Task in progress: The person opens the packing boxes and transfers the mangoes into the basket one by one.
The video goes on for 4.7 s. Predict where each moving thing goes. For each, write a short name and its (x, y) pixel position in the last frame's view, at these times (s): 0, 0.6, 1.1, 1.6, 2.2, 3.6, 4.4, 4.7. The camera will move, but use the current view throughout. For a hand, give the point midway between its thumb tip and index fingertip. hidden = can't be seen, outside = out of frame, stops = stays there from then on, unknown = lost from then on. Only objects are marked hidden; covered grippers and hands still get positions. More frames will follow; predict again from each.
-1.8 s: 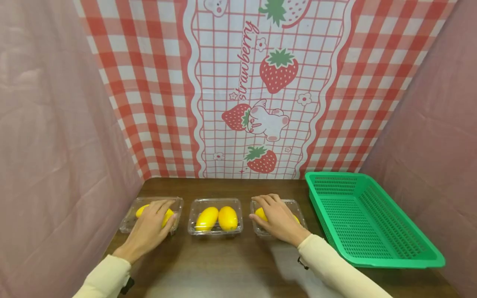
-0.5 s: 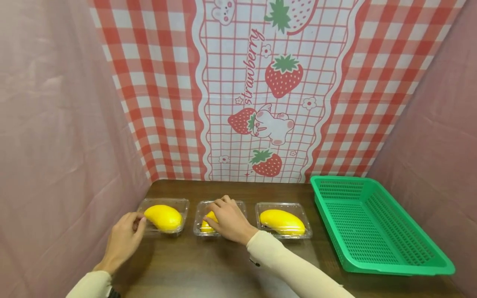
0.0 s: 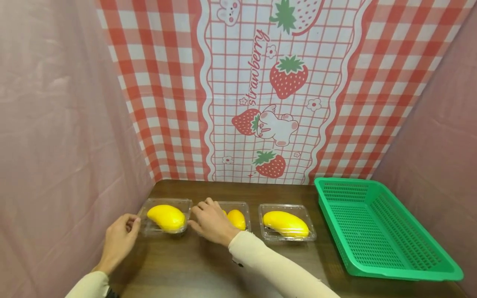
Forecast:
left hand: (145, 218) (138, 223) (137, 226) (144, 229) (146, 229) (141, 230) stops
right hand: (194, 217) (172, 224) (161, 225) (155, 226) (149, 227) stops

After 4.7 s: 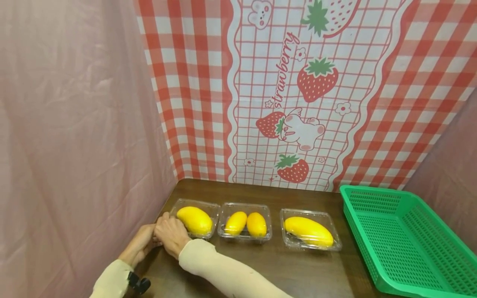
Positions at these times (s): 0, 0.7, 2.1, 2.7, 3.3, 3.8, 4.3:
right hand: (170, 224) (172, 219) (202, 231) (202, 229) (204, 218) (203, 200) (208, 188)

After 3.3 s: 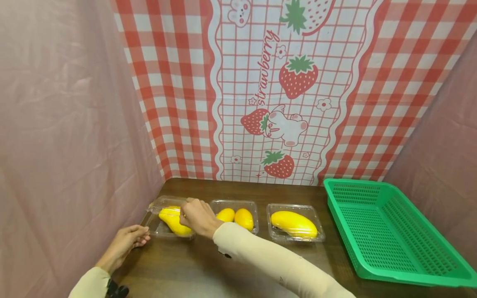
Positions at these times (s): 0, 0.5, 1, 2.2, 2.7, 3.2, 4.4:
right hand: (191, 215) (189, 198) (194, 186) (211, 189) (210, 198) (211, 201) (208, 202)

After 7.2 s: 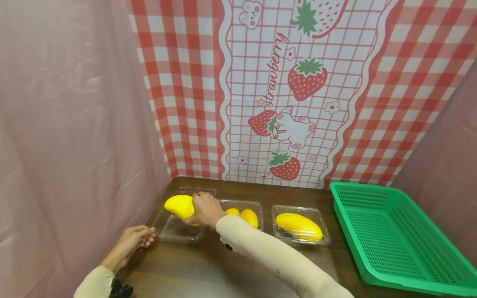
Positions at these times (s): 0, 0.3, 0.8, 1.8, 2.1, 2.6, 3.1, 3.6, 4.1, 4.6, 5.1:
large yellow mango: (183, 208) (191, 203) (208, 197) (254, 187) (270, 185) (303, 183) (339, 187) (363, 195) (383, 209) (392, 219) (390, 223)
right hand: (195, 212) (202, 207) (218, 201) (261, 192) (276, 190) (308, 189) (342, 190) (366, 201) (385, 213) (395, 221) (393, 223)

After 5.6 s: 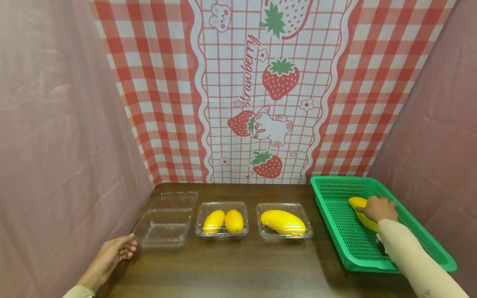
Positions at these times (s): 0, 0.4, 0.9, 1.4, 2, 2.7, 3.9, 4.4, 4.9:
left hand: (142, 237) (142, 234) (171, 241) (199, 238) (205, 236) (205, 233) (202, 235) (203, 235) (206, 235)
right hand: (365, 207) (333, 191) (289, 193) (249, 211) (216, 228) (207, 229) (206, 231) (205, 227) (209, 226)

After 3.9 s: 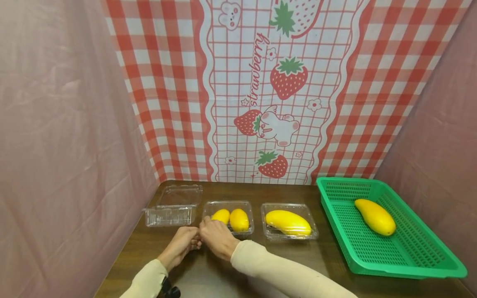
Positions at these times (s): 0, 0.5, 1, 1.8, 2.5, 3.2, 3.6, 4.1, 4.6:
right hand: (211, 230) (210, 226) (214, 224) (224, 228) (249, 229) (250, 227) (251, 209) (251, 186) (253, 178)

